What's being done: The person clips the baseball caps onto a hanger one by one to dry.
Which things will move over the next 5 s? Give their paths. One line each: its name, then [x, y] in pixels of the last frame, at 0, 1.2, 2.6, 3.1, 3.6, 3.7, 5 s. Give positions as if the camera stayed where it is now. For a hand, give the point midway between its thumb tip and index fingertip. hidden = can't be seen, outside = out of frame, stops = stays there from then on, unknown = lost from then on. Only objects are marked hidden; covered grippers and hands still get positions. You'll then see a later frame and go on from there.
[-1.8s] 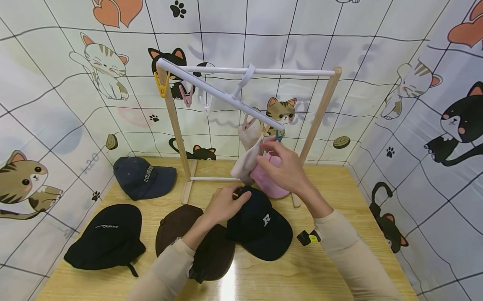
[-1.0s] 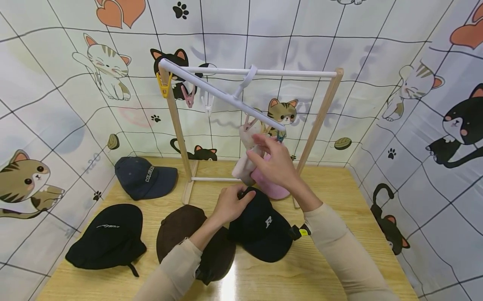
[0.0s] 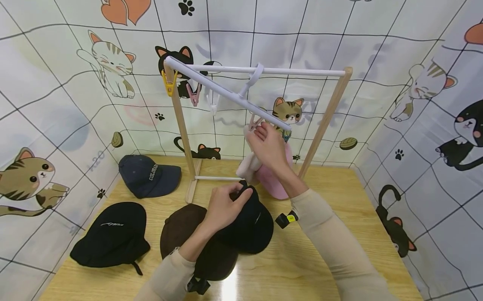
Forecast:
black cap with white letter logo: [249, 222] [231, 201] [237, 195] [240, 185] [245, 172] [245, 170] [249, 170]
white hanger with colored clips: [236, 99] [237, 98] [242, 103] stops
left hand: [253, 194] [230, 170] [234, 165] [240, 159] [247, 146] [247, 144] [260, 142]
right hand: [256, 124] [251, 119] [265, 123] [271, 126] stops

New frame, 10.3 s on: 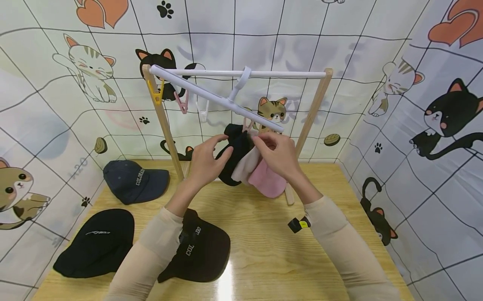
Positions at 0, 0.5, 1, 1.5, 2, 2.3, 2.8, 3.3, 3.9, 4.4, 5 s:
left hand: [233, 142] [213, 154] [190, 169] [172, 191] [162, 210] [165, 219] [167, 223] [174, 218] [184, 213] stops
right hand: [257, 138] [254, 142] [245, 144] [234, 141] [227, 136] [221, 134] [213, 129] [211, 124] [206, 113] [202, 111] [202, 112]

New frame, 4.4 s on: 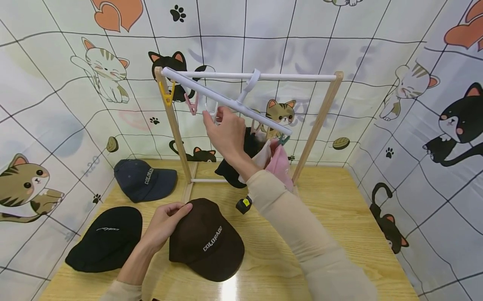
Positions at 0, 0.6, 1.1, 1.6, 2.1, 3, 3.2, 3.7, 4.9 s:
brown Colorado cap: [205, 239] [206, 239] [205, 239] [206, 226] [210, 204] [215, 176] [214, 172] stops
left hand: [194, 210] [194, 210] [195, 210] [202, 201] [208, 184] [218, 153] [221, 150] [228, 145] [228, 142]
right hand: [211, 113] [211, 114] [212, 114] [219, 119] [225, 121] [228, 125] stops

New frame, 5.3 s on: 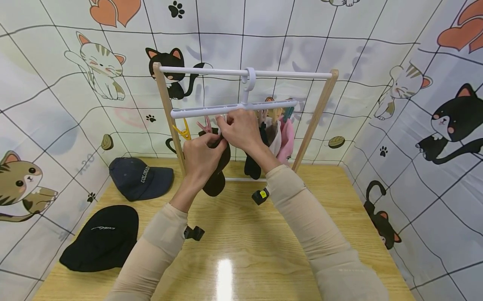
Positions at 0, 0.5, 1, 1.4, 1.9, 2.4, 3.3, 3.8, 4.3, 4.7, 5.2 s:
brown Colorado cap: [215, 166] [216, 167] [217, 166] [216, 163] [222, 157] [226, 152] stops
white hanger with colored clips: [237, 109] [237, 108] [235, 107] [232, 107] [232, 105] [238, 105] [246, 104] stops
left hand: [226, 138] [225, 136] [225, 136] [223, 134] [222, 143] [203, 160] [175, 192] [161, 199] [147, 201] [123, 201] [103, 210]
right hand: [227, 125] [226, 125] [224, 126] [221, 124] [222, 124] [224, 122] [234, 122] [235, 123] [241, 124] [239, 126] [227, 127]

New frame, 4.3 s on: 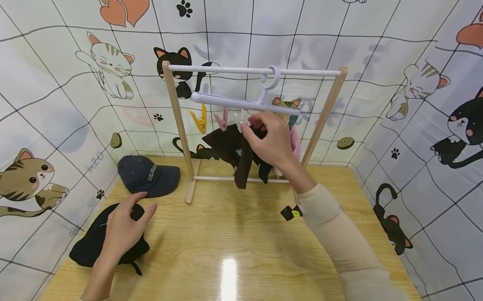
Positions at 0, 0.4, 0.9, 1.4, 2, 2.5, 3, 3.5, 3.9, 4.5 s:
black cap with white script: [109, 237] [109, 237] [109, 237] [115, 236] [117, 237] [123, 234] [142, 225] [147, 222] stops
left hand: [154, 199] [131, 199] [111, 208] [105, 211] [104, 220] [98, 228] [118, 214] [115, 220] [128, 233] [130, 221]
right hand: [248, 124] [245, 127] [234, 127] [229, 122] [222, 122] [220, 120] [221, 120] stops

